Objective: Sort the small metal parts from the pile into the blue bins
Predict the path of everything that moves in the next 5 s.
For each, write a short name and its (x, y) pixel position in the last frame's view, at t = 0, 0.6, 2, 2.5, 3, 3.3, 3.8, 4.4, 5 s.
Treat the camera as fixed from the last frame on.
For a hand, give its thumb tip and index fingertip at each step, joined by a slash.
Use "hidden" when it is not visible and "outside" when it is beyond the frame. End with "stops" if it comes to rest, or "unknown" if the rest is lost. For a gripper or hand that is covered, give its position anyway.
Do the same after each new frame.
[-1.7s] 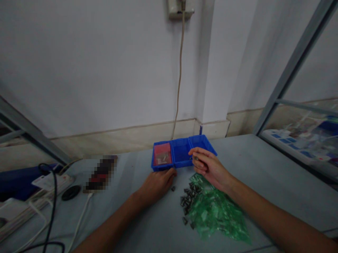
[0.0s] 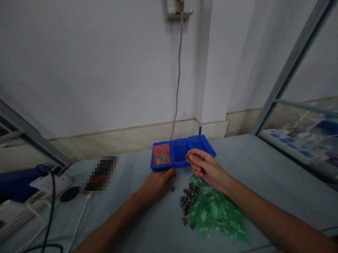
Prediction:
small dark metal part: (188, 157) (195, 157) (187, 157) (196, 154) (193, 154) (190, 156) (188, 160) (197, 154) (194, 154)
right hand: (190, 157)/(189, 157) (193, 150)/(199, 164) (189, 158)/(188, 156) (195, 148)/(198, 161) (193, 150)/(193, 156) (189, 156)/(191, 157) (186, 161)/(188, 160) (194, 149)/(198, 161) (195, 149)/(197, 158)

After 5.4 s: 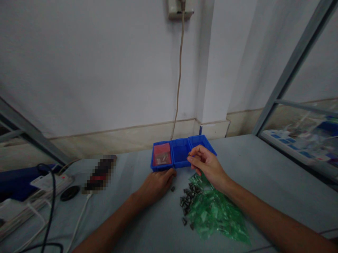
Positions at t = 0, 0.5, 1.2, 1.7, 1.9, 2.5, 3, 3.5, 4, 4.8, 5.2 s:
small dark metal part: (190, 155) (189, 157) (197, 155) (189, 157) (189, 158) (195, 158) (192, 153) (187, 156) (190, 159) stops
right hand: (188, 157)/(191, 157) (189, 157)/(190, 156) (195, 150)/(199, 163) (190, 157)/(192, 158) (187, 159)/(190, 158) (193, 153)/(194, 163) (193, 153)/(193, 155) (189, 157)/(187, 154) (179, 190)/(173, 190) (179, 195)/(174, 192) (183, 184)/(180, 186)

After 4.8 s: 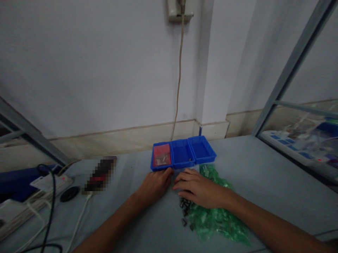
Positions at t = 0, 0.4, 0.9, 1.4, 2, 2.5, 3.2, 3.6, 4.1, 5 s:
small dark metal part: hidden hidden (185, 166) (189, 164) (189, 159) (190, 160) (186, 163) (186, 160) (194, 158) (188, 160)
right hand: (179, 196)/(173, 193) (183, 185)/(180, 187) (185, 163)/(183, 164) (187, 158)/(184, 164) (186, 161)/(187, 157) (190, 155)/(187, 158) (184, 165)/(185, 159) (186, 160)/(185, 159) (193, 153)/(189, 155) (185, 163)/(188, 159)

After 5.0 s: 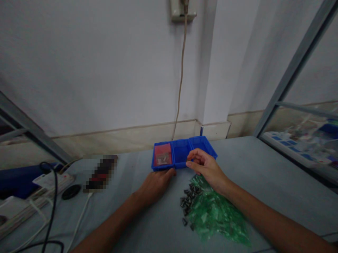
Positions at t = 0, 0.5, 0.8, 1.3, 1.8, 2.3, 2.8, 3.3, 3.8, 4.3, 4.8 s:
small dark metal part: (189, 160) (193, 156) (198, 155) (187, 160) (188, 161) (196, 157) (194, 156) (190, 159) (195, 158) (198, 154) (194, 153)
right hand: (186, 163)/(189, 159) (194, 152)/(193, 159) (196, 150)/(200, 162) (189, 158)/(190, 158) (189, 158)/(189, 158) (195, 151)/(198, 164) (195, 151)/(194, 157) (187, 161)/(191, 158) (194, 152)/(194, 161) (196, 150)/(201, 163) (194, 153)/(194, 155)

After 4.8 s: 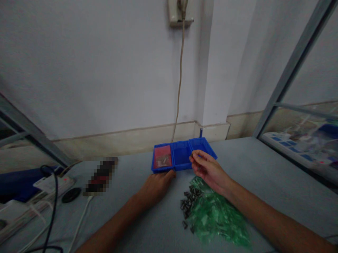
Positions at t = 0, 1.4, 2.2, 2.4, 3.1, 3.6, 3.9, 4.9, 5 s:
right hand: (194, 155)/(194, 157) (192, 155)/(190, 160) (197, 151)/(196, 160) (196, 152)/(195, 157) (192, 156)/(192, 155) (194, 153)/(193, 160) (195, 153)/(195, 162) (195, 151)/(201, 166) (195, 152)/(202, 166)

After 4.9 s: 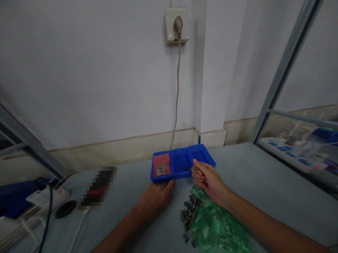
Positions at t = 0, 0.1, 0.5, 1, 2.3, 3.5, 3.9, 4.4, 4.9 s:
right hand: (194, 159)/(201, 174) (194, 160)/(201, 174) (197, 157)/(205, 171) (198, 157)/(207, 172) (197, 158)/(207, 172) (195, 160)/(204, 174) (194, 161)/(203, 175) stops

